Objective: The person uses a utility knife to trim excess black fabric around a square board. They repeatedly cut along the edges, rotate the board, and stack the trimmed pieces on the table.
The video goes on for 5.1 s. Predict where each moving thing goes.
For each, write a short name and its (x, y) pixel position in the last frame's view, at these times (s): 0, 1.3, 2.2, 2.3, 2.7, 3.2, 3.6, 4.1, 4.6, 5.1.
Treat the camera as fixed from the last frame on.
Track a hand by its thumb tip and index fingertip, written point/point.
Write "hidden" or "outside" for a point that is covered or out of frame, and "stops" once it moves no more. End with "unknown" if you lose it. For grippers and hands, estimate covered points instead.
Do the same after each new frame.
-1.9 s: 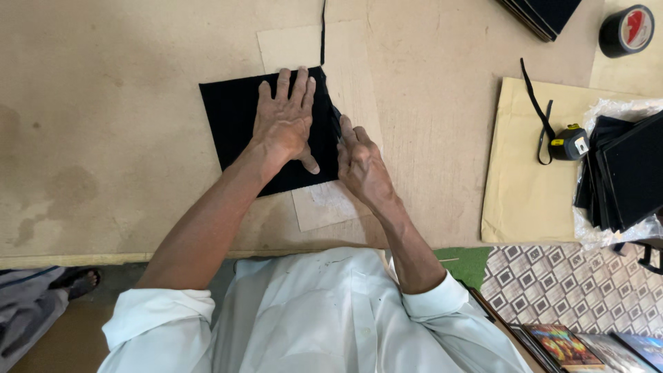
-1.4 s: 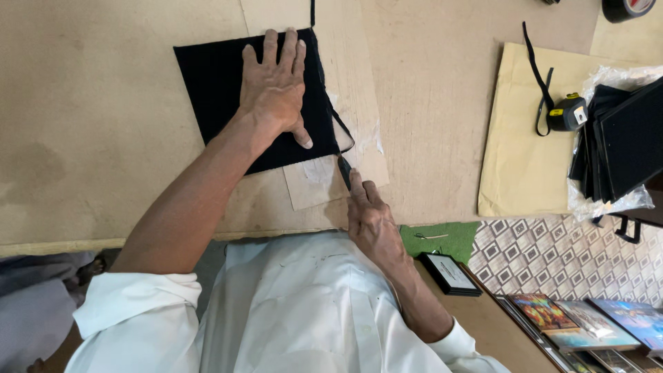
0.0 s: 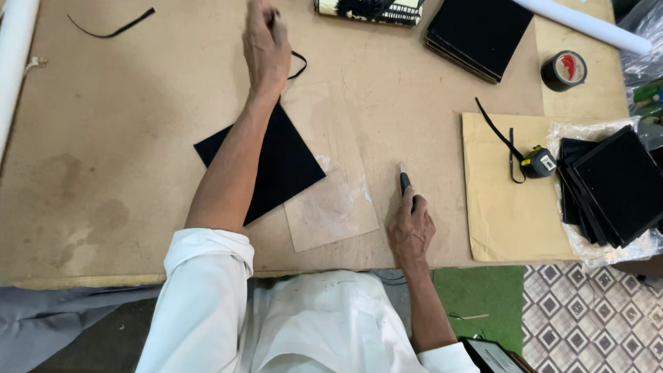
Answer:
black fabric-covered square board: (264, 162) (264, 162) (264, 162) (264, 162) (264, 162) (264, 162) (264, 162) (264, 162) (253, 162) outside
black utility knife: (405, 184) (306, 121) (292, 115) (292, 114) (293, 118) (300, 129) (371, 144) (411, 158) stops
thin black fabric strip: (300, 64) (277, 62) (286, 54) (285, 53) (285, 54) (283, 53) (278, 37) hidden hidden hidden
left hand: (281, 17)/(278, 14) (274, 98)/(268, 99) (287, 97)/(290, 98) (289, 97)/(292, 98) (289, 99)/(292, 100) (283, 99)/(290, 99) (285, 27)/(280, 35) (258, 219)/(248, 182) (258, 223)/(222, 209) (309, 225)/(297, 202)
right hand: (404, 210)/(412, 188) (307, 130)/(306, 109) (300, 128)/(296, 104) (299, 128)/(296, 105) (302, 131)/(298, 110) (315, 149)/(305, 121) (373, 165)/(375, 142) (366, 174)/(378, 148) (304, 173)/(304, 155) (563, 52)/(569, 29)

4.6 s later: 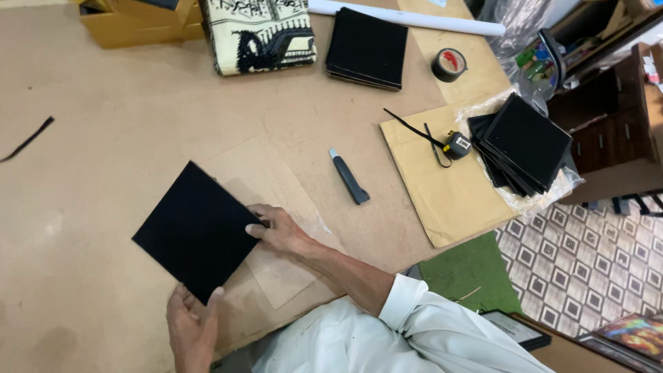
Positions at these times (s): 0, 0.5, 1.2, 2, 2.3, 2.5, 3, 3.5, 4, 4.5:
black fabric-covered square board: (199, 232) (368, 9) (371, 44) stops
black fabric-covered square board: (526, 140) (526, 140) (526, 140) (527, 139) (529, 137) (525, 138) (532, 137) (532, 138) (532, 137) (550, 130)
left hand: (221, 291)/(180, 291) (273, 275)/(253, 257) (426, 242)/(429, 221) (503, 182)/(503, 143) (500, 181)/(499, 145) (502, 158)/(498, 127) (504, 167)/(498, 147) (500, 162)/(502, 137) (504, 160)/(506, 133) (550, 122)/(536, 113)
right hand: (250, 228)/(246, 210) (426, 60)/(424, 41) (540, 178)/(559, 171) (550, 180)/(561, 178) (556, 158)/(572, 159) (542, 169)/(564, 167) (555, 167)/(558, 168) (559, 174)/(561, 172) stops

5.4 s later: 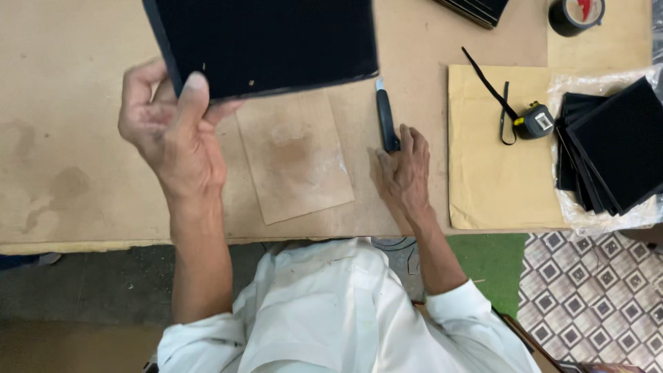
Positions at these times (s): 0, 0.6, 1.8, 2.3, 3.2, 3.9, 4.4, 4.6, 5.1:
black fabric-covered square board: (267, 36) (132, 104) (224, 141) (225, 138) (223, 139) (226, 141) (227, 143) stops
black utility knife: (385, 116) (394, 120) (282, 109) (276, 102) (280, 113) (297, 186) (338, 205) (371, 203) (374, 221)
left hand: (204, 77)/(189, 62) (102, 191)/(85, 186) (260, 182)/(256, 96) (260, 182)/(255, 96) (259, 181)/(254, 96) (265, 182)/(258, 97) (265, 181)/(258, 96) (271, 133)/(262, 79) (279, 76)/(281, 81)
right hand: (382, 154)/(406, 127) (396, 121)/(393, 117) (284, 129)/(287, 106) (278, 119)/(279, 98) (283, 133)/(281, 109) (299, 211)/(299, 184) (330, 226)/(338, 202) (358, 222)/(374, 198) (366, 238)/(378, 216)

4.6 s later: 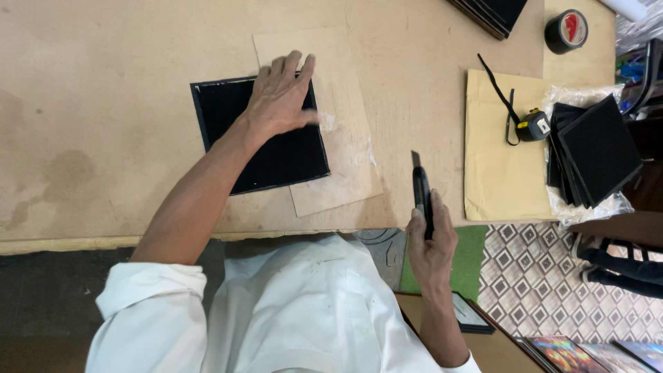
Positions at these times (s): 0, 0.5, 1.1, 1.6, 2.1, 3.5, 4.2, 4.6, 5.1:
black fabric-covered square board: (261, 133) (261, 133) (261, 133) (259, 129) (253, 101) (257, 109) (252, 50) (282, 107) (283, 120)
black utility knife: (422, 195) (416, 213) (417, 211) (321, 146) (389, 158) (302, 89) (437, 110) (456, 151) (371, 109)
left hand: (311, 124)/(305, 66) (317, 66)/(318, 71) outside (228, 139)/(200, 142) (190, 94)/(176, 57) (250, 170)/(244, 172) (199, 72)/(183, 61) (288, 51)/outside (323, 161)/(326, 78)
right hand: (415, 213)/(429, 190) (413, 228)/(422, 207) (414, 226)/(424, 205) (321, 166)/(324, 153) (384, 171)/(388, 158) (306, 109)/(306, 92) (427, 129)/(431, 114) (446, 166)/(452, 151) (373, 126)/(379, 103)

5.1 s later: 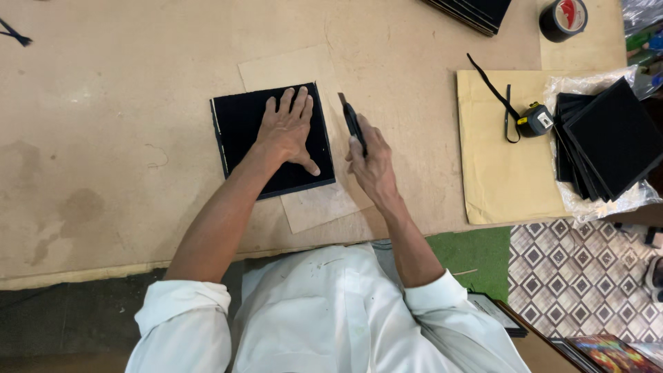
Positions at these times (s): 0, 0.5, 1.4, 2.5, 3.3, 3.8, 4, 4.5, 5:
black utility knife: (352, 124) (324, 98) (330, 137) (429, 218) (415, 223) (412, 224) (413, 227) (408, 226) (411, 231)
left hand: (312, 178)/(308, 98) (312, 179)/(306, 97) (313, 180)/(306, 96) (311, 87)/(310, 77) (312, 54)/(310, 55) (321, 76)/(321, 72) (319, 61)/(315, 58) (317, 84)/(317, 82) (321, 80)/(317, 81)
right hand: (356, 141)/(361, 118) (333, 117)/(332, 94) (339, 157)/(335, 133) (425, 235)/(437, 210) (412, 239)/(422, 216) (409, 241)/(418, 219) (410, 244)/(419, 221) (404, 243)/(413, 221) (406, 247)/(416, 227)

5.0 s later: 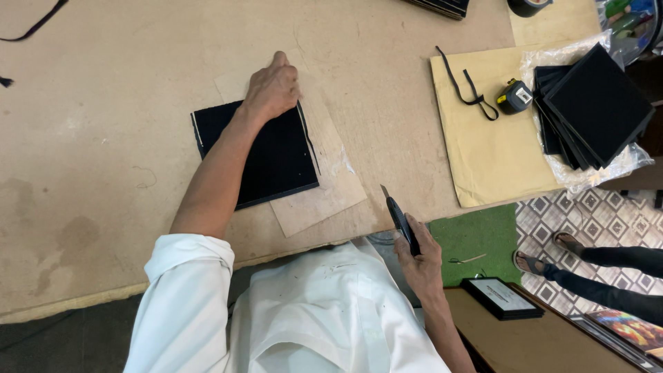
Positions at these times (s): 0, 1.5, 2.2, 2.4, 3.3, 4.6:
black utility knife: (401, 221) (299, 106) (339, 106) (342, 101) (318, 103) (298, 110)
thin black fabric strip: (312, 145) (312, 145) (312, 145) (312, 145) (302, 109) (278, 54)
left hand: (294, 83)/(291, 85) (296, 168)/(283, 97) (295, 169)/(283, 98) (295, 169)/(283, 96) (294, 169)/(282, 89) (292, 168)/(282, 87)
right hand: (397, 237)/(405, 216) (314, 128)/(309, 106) (338, 131)/(342, 104) (345, 125)/(352, 97) (327, 120)/(328, 97) (312, 133)/(305, 112)

